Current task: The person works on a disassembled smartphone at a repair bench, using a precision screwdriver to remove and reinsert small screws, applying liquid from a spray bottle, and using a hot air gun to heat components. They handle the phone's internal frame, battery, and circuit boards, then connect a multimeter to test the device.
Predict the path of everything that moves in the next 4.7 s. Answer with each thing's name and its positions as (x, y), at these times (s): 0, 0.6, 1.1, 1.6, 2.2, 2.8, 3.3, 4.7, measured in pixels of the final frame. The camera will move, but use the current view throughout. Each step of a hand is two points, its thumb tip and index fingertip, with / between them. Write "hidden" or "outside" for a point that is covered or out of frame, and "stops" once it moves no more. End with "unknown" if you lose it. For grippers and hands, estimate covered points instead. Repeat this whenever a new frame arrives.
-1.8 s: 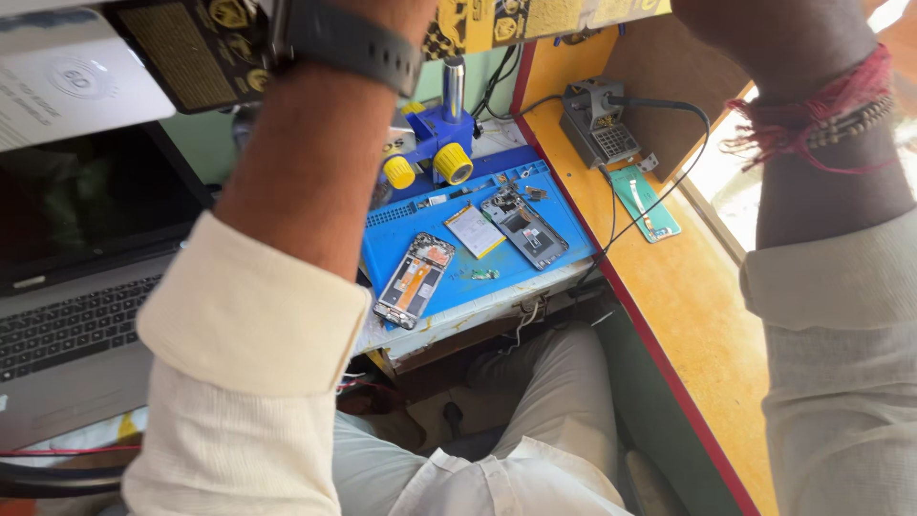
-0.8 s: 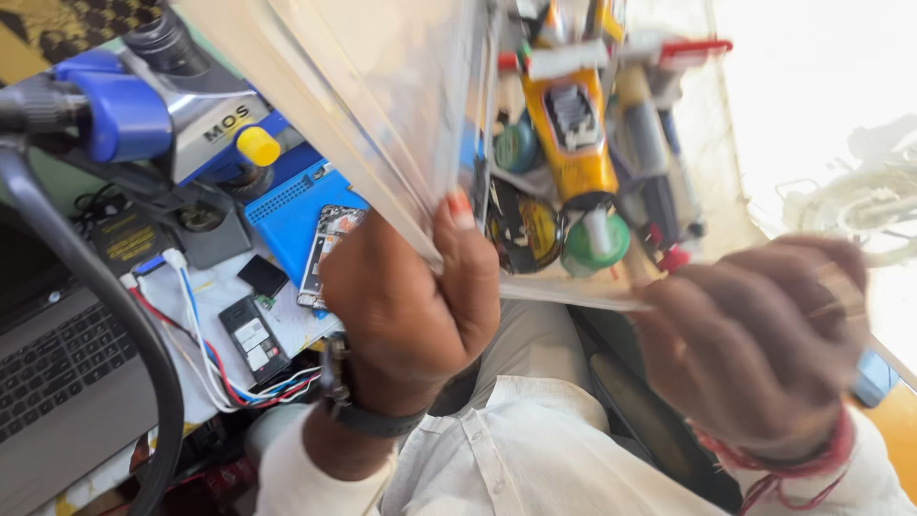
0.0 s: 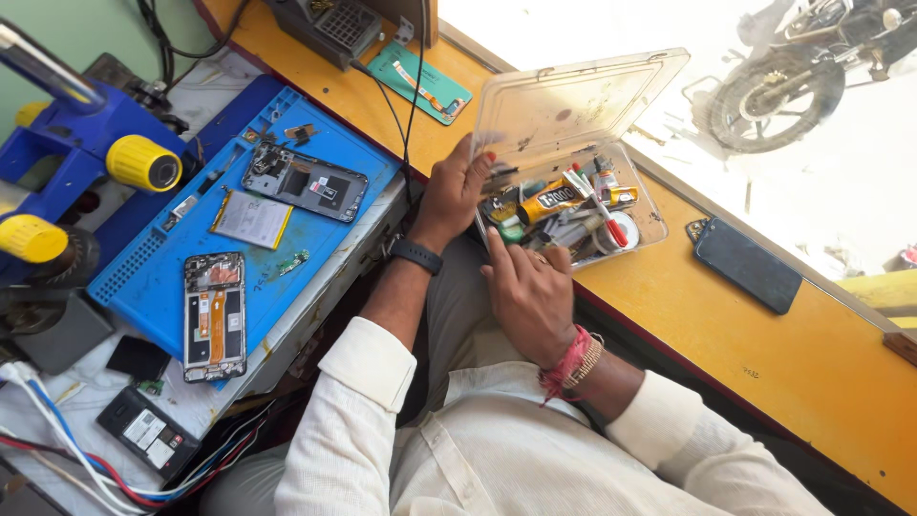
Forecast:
clear plastic tool box with hinged lid: (570, 208) (556, 186) (532, 180) stops
purple toothbrush: hidden hidden hidden hidden hidden (348, 403) (348, 257) (311, 257)
left hand: (490, 153)/(495, 137) (532, 102)/(505, 58) (472, 247)/(468, 219) (383, 368)/(380, 361) (375, 387)/(372, 380) (272, 347)/(205, 336) (278, 330)/(208, 302) (278, 313)/(232, 292)
right hand: (485, 274)/(491, 230) (530, 237)/(540, 237) (540, 161)/(536, 157) (520, 166)/(533, 157) (504, 156)/(512, 163) (335, 393)/(297, 386) (323, 271)/(286, 269) (300, 272)/(255, 265)

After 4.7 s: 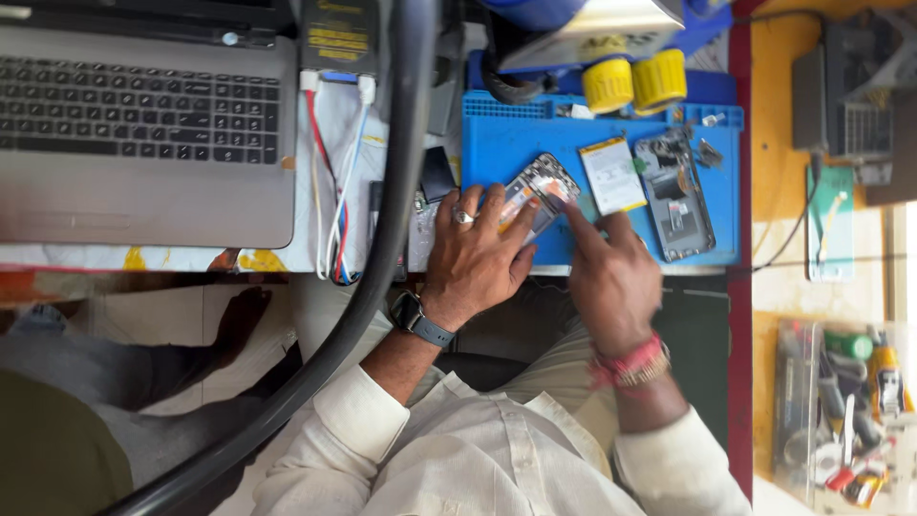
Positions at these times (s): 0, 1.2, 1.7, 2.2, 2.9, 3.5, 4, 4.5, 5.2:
purple toothbrush: (609, 247) (632, 264) (654, 302) (629, 310) (615, 257) (624, 268) (626, 266) (596, 232) (601, 228)
left hand: (533, 249)/(531, 201) (529, 236)/(536, 193) (521, 255)/(521, 193) (457, 300)/(447, 270) (175, 299)/(149, 302) outside outside (405, 377)/(376, 395) (449, 359)/(438, 344)
right hand: (581, 242)/(567, 203) (618, 259)/(613, 226) (649, 289)/(643, 281) (631, 290)/(613, 315) (612, 246)/(594, 262) (614, 255)/(599, 255) (617, 260)/(610, 233) (583, 221)/(572, 197) (586, 215)/(578, 199)

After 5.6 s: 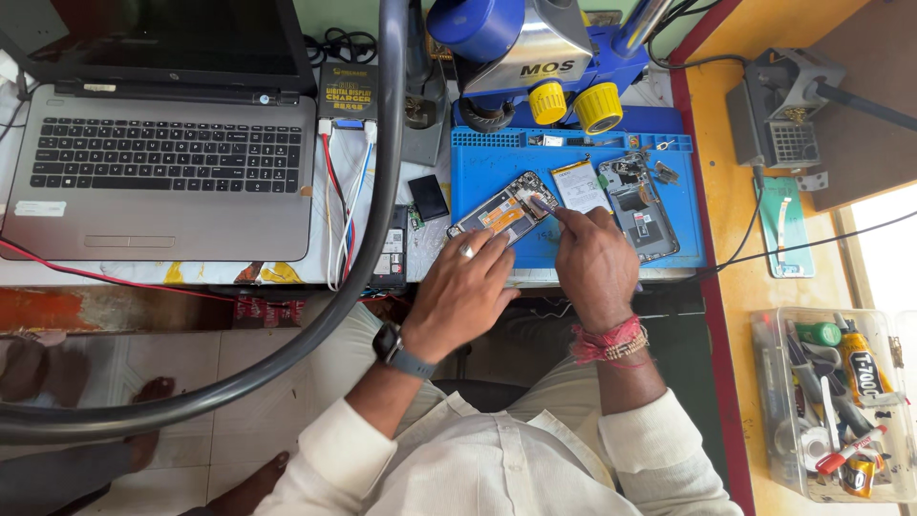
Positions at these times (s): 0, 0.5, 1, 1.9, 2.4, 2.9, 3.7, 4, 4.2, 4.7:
purple toothbrush: (580, 236) (579, 241) (573, 247) (575, 248) (584, 251) (595, 280) (597, 289) (594, 259) (599, 250) (610, 230)
left hand: (515, 295)/(510, 256) (527, 273)/(518, 230) (524, 276)/(514, 211) (521, 274)/(515, 220) (520, 271)/(513, 237) (514, 272)/(510, 223) (487, 259)/(469, 203) (496, 253)/(478, 199) (501, 255)/(479, 213) (399, 310)/(400, 315)
right hand: (563, 224)/(556, 214) (562, 225)/(554, 215) (552, 234)/(547, 219) (556, 234)/(555, 222) (563, 239)/(562, 225) (583, 267)/(587, 257) (581, 272)/(587, 262) (577, 256)/(588, 244) (588, 250)/(599, 239) (603, 239)/(615, 234)

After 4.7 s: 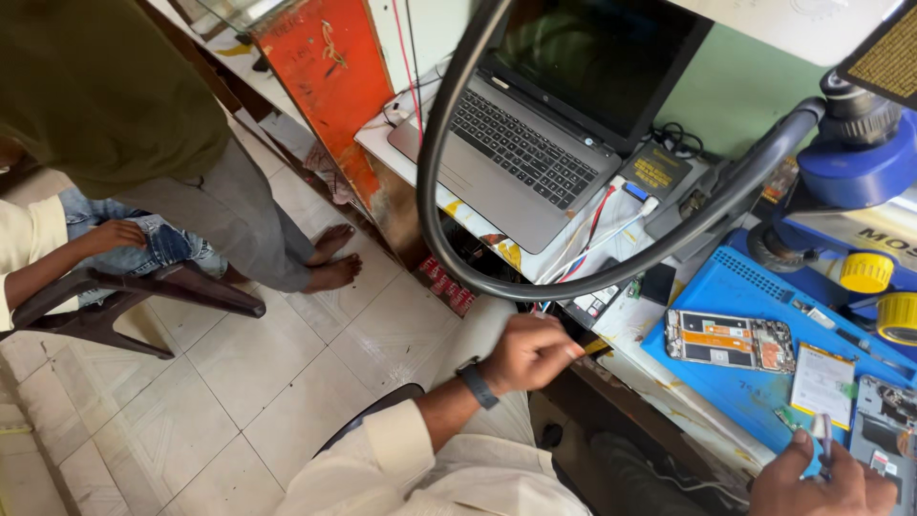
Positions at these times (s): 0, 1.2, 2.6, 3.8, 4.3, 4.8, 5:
purple toothbrush: (821, 451) (749, 497) (744, 509) (649, 507) (651, 514) outside outside
clear spray bottle: hidden (333, 333) (729, 455) (627, 425) (627, 426) (634, 431) (634, 432)
left hand: (570, 344)/(567, 348) (333, 270)/(249, 250) (720, 500)/(848, 397) (626, 478)/(678, 423) (627, 483)/(670, 419) (637, 489)/(678, 422) (636, 490)/(677, 421)
right hand: (804, 453)/(824, 460) (700, 447)/(725, 423) (706, 501)/(709, 444) (659, 479)/(666, 447) (660, 478)/(673, 447) (668, 488)/(681, 457) (666, 487)/(681, 458)

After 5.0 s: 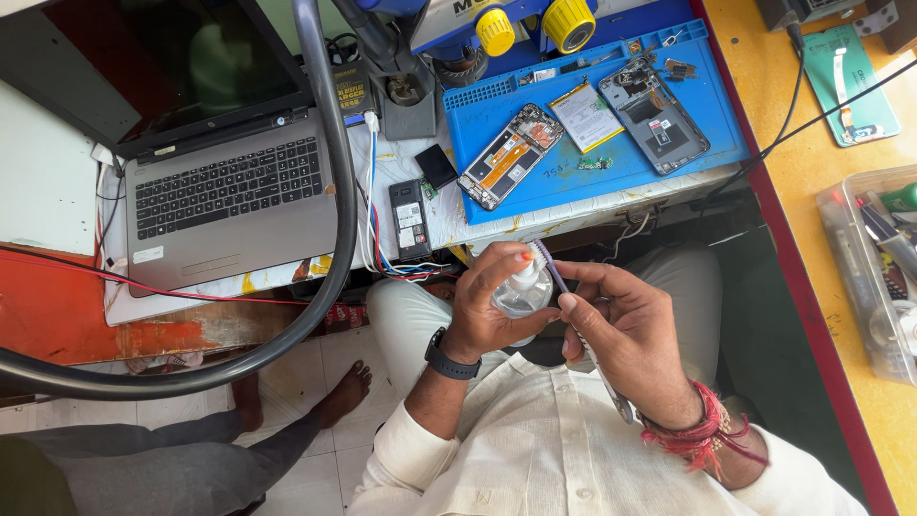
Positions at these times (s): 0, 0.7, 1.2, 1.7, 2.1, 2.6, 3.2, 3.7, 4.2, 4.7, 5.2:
purple toothbrush: (582, 330) (578, 324) (587, 273) (739, 277) (774, 282) (781, 294) (688, 242) (636, 193) (586, 164) (595, 166) (594, 170)
clear spray bottle: (523, 284) (517, 284) (518, 290) (736, 59) (826, 10) outside (822, 24) stops
left hand: (559, 320)/(523, 255) (553, 318)/(515, 255) (561, 312)/(507, 236) (797, 99)/outside (897, 36)/outside outside (547, 200)/(532, 145) (550, 201)/(531, 144) (546, 193)/(528, 151) (543, 190)/(526, 146) (535, 171)/(532, 143)
right hand: (563, 302)/(555, 270) (560, 300)/(552, 268) (592, 286)/(591, 246) (735, 274)/(727, 246) (764, 276)/(746, 256) (790, 272)/(743, 296) (676, 225)/(671, 223) (589, 163)/(586, 153) (539, 147)/(536, 140) (546, 151)/(543, 143) (549, 145)/(553, 141)

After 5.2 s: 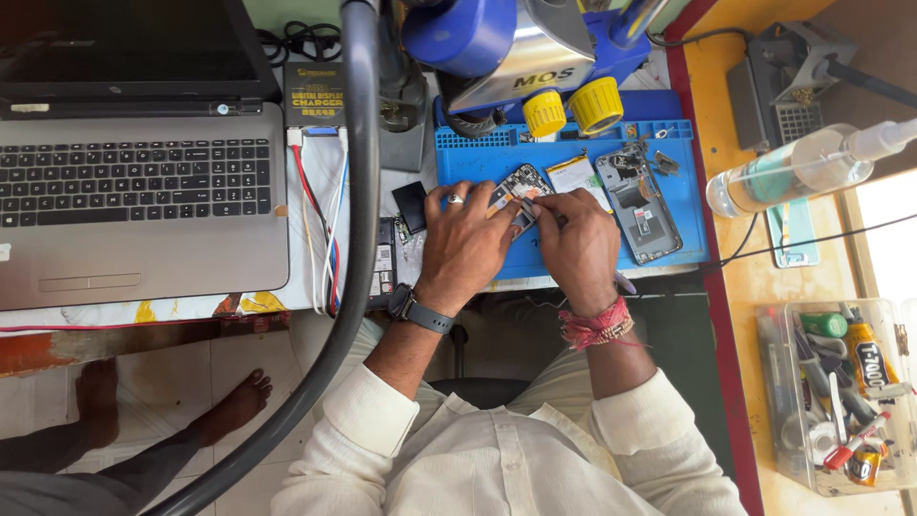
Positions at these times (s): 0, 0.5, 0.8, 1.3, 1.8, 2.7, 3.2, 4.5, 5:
purple toothbrush: (576, 244) (572, 245) (570, 246) (570, 238) (569, 244) (602, 254) (590, 248) (614, 249) (582, 266)
left hand: (518, 231)/(520, 201) (518, 233)/(513, 205) (518, 234)/(513, 207) (516, 233)/(515, 210) (516, 233)/(516, 210) (518, 233)/(513, 210) (518, 236)/(516, 222) (515, 249)/(519, 211) (513, 262)/(518, 236)
right hand: (537, 208)/(540, 203) (530, 210)/(532, 202) (528, 212)/(529, 203) (525, 211)/(526, 203) (534, 213)/(536, 210) (559, 212)/(563, 207) (553, 211)/(554, 202) (568, 226)/(573, 222) (540, 238)/(540, 228)

